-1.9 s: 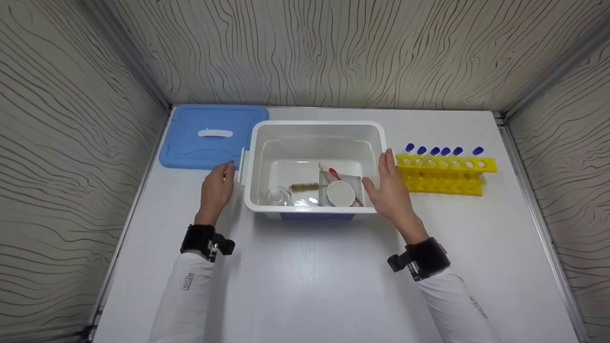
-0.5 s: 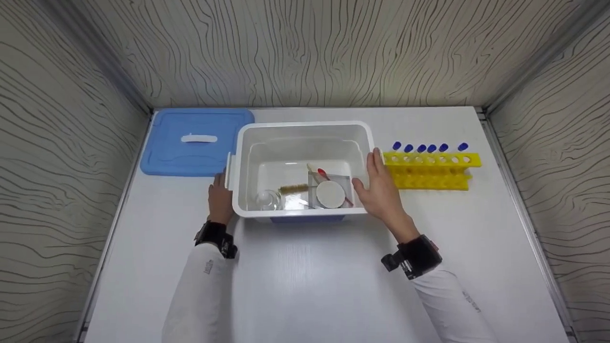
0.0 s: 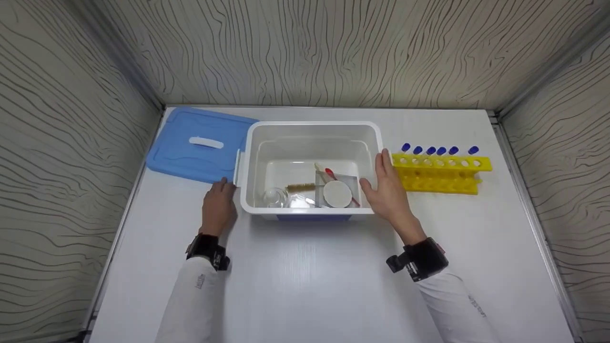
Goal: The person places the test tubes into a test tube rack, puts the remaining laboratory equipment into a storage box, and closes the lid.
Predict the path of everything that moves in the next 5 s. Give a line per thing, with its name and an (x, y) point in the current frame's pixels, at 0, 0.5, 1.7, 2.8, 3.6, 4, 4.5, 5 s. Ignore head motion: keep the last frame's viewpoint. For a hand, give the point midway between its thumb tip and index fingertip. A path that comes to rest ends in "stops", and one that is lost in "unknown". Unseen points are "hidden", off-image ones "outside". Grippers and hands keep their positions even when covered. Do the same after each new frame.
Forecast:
blue plastic lid with white handle: (205, 146) (197, 155) (200, 162) (199, 183) (197, 184) (196, 187) (194, 186) (194, 195)
left hand: (240, 196) (220, 206) (224, 199) (220, 218) (224, 201) (226, 206) (227, 201) (227, 209)

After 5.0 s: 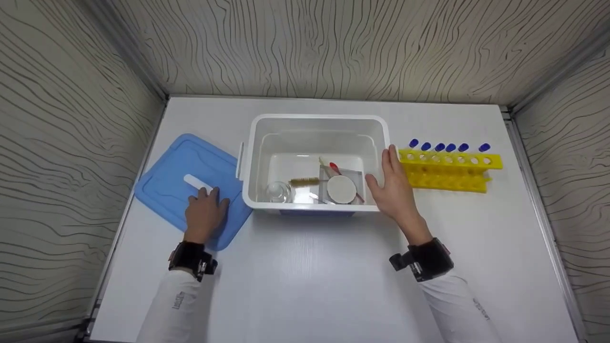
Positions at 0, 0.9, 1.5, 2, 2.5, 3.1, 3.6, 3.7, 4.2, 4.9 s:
blue plastic lid with white handle: (196, 188) (197, 189) (196, 188) (187, 185) (182, 169) (186, 152) (225, 143) (236, 145) (270, 151) (289, 157)
left hand: (229, 202) (216, 198) (216, 196) (204, 191) (192, 178) (192, 160) (232, 151) (244, 152) (284, 155) (307, 159)

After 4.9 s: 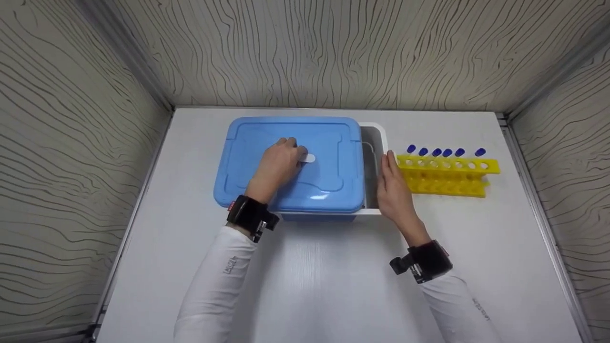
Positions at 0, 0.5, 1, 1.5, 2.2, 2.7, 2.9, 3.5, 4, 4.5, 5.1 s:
blue plastic lid with white handle: (291, 163) (302, 165) (305, 164) (306, 165) (312, 166) (314, 165) (318, 165) stops
left hand: (309, 166) (319, 171) (297, 161) (244, 169) (252, 171) (253, 171) (256, 171) (252, 171) (250, 174) (249, 171) (254, 170)
right hand: (388, 173) (390, 172) (391, 171) (390, 171) (401, 167) (412, 167) (411, 167) (410, 169) (411, 171) (412, 171) (407, 166)

